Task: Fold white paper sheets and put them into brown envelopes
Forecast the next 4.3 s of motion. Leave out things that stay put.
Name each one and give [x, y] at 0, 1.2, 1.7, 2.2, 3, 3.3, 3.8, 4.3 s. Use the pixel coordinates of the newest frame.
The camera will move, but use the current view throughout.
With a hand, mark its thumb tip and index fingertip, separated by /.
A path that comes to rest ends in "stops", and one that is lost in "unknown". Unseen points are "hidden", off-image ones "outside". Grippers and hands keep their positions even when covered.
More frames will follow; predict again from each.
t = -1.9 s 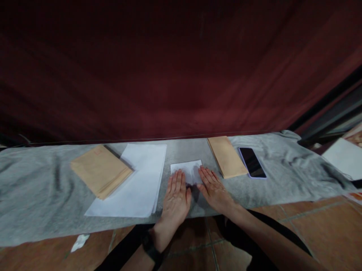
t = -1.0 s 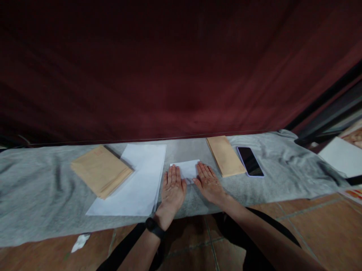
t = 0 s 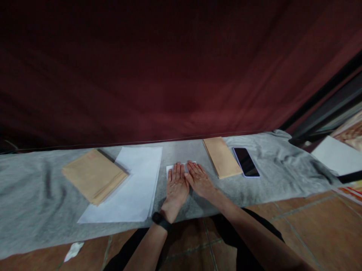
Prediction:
folded white paper sheet: [183, 171] [185, 174] [186, 175] [186, 177] [186, 171] [185, 161] [184, 164] [189, 167]
left hand: [184, 179]/[183, 167] [182, 179]/[174, 168] [182, 180]/[174, 168] [183, 182]/[177, 169] [181, 179]/[173, 165] [182, 178]/[175, 164] [177, 177]/[169, 164] [178, 180]/[180, 168]
right hand: [187, 175]/[186, 166] [197, 172]/[196, 161] [193, 170]/[189, 162] [193, 169]/[191, 163] [195, 168]/[196, 170] [195, 166]/[197, 166] [193, 170]/[194, 169] [194, 170]/[194, 168]

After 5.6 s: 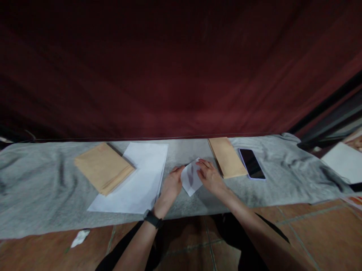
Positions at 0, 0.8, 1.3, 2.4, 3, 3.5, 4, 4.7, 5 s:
left hand: [178, 176]/[187, 168] [175, 173]/[184, 168] [177, 174]/[185, 169] [184, 185]/[186, 173] [185, 185]/[184, 172] [194, 189]/[196, 174] [189, 187]/[192, 173] [184, 184]/[179, 170] [185, 184]/[178, 171]
right hand: [200, 171]/[195, 164] [190, 176]/[186, 169] [189, 179]/[184, 171] [193, 176]/[195, 166] [194, 177]/[196, 167] [189, 177]/[185, 169] [190, 177]/[187, 168] [196, 177]/[199, 165] [198, 177]/[200, 165]

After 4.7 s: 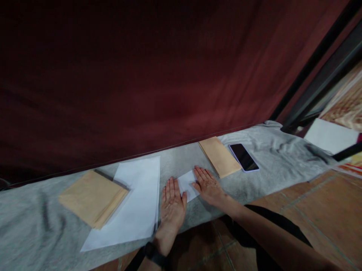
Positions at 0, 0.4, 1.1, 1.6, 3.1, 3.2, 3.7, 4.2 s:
left hand: [183, 194]/[175, 181] [184, 195]/[174, 182] [185, 194]/[183, 181] [186, 194]/[179, 181] [193, 195]/[180, 181] stops
right hand: [194, 184]/[194, 171] [195, 183]/[195, 170] [190, 190]/[187, 178] [193, 186]/[193, 173] [194, 188]/[190, 176] [195, 186]/[191, 175] [201, 178]/[199, 168] [203, 176]/[202, 174]

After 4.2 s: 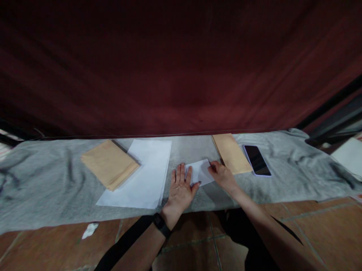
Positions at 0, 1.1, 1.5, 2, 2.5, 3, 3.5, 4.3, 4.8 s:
left hand: [197, 184]/[190, 167] [200, 185]/[197, 171] [200, 186]/[197, 171] [198, 185]/[196, 171] [192, 193]/[188, 176] [190, 194]/[191, 180] [194, 201]/[187, 183] [191, 191]/[193, 175] [187, 185]/[184, 172]
right hand: [210, 168]/[210, 166] [209, 170]/[209, 172] [201, 172]/[198, 163] [198, 178]/[196, 167] [202, 178]/[203, 165] [195, 193]/[193, 179] [203, 193]/[204, 177] [195, 189]/[193, 176] [205, 179]/[203, 171]

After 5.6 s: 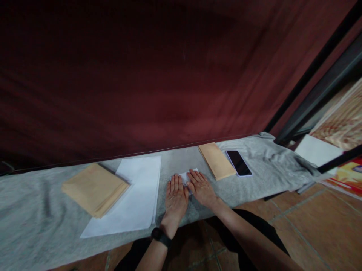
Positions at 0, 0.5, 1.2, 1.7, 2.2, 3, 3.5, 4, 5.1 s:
folded white paper sheet: [186, 181] [186, 183] [189, 183] [190, 180] [194, 175] [183, 181] [185, 188] [183, 189] [187, 185]
left hand: [184, 190]/[180, 178] [183, 190]/[176, 179] [184, 190]/[175, 179] [187, 191]/[177, 179] [183, 190]/[184, 175] [169, 181]/[165, 175] [171, 189]/[169, 179] [171, 189]/[171, 181] [190, 194]/[183, 181]
right hand: [189, 184]/[188, 175] [193, 183]/[194, 172] [200, 177]/[199, 176] [200, 177]/[202, 180] [203, 166]/[199, 172] [196, 175]/[199, 178] [199, 178]/[197, 176] [189, 190]/[188, 178] [196, 189]/[196, 176]

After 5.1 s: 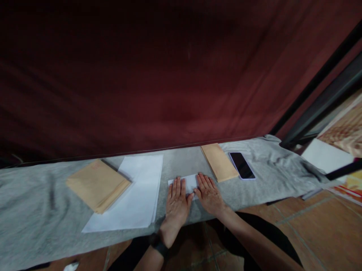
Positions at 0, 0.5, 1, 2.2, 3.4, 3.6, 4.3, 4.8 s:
folded white paper sheet: [188, 185] [187, 188] [184, 190] hidden [195, 172] [195, 172] [195, 172] [207, 161]
brown envelope: [98, 185] [98, 185] [98, 185] [97, 184] [165, 186] [168, 189] [170, 187] [167, 189]
left hand: [191, 195]/[184, 181] [178, 193]/[172, 182] [175, 187]/[176, 181] [108, 198]/[112, 196] [186, 196]/[182, 171] [178, 204]/[179, 173] [176, 200]/[177, 171] [178, 195]/[175, 170]
right hand: [197, 189]/[197, 176] [202, 188]/[200, 176] [190, 205]/[187, 188] unknown

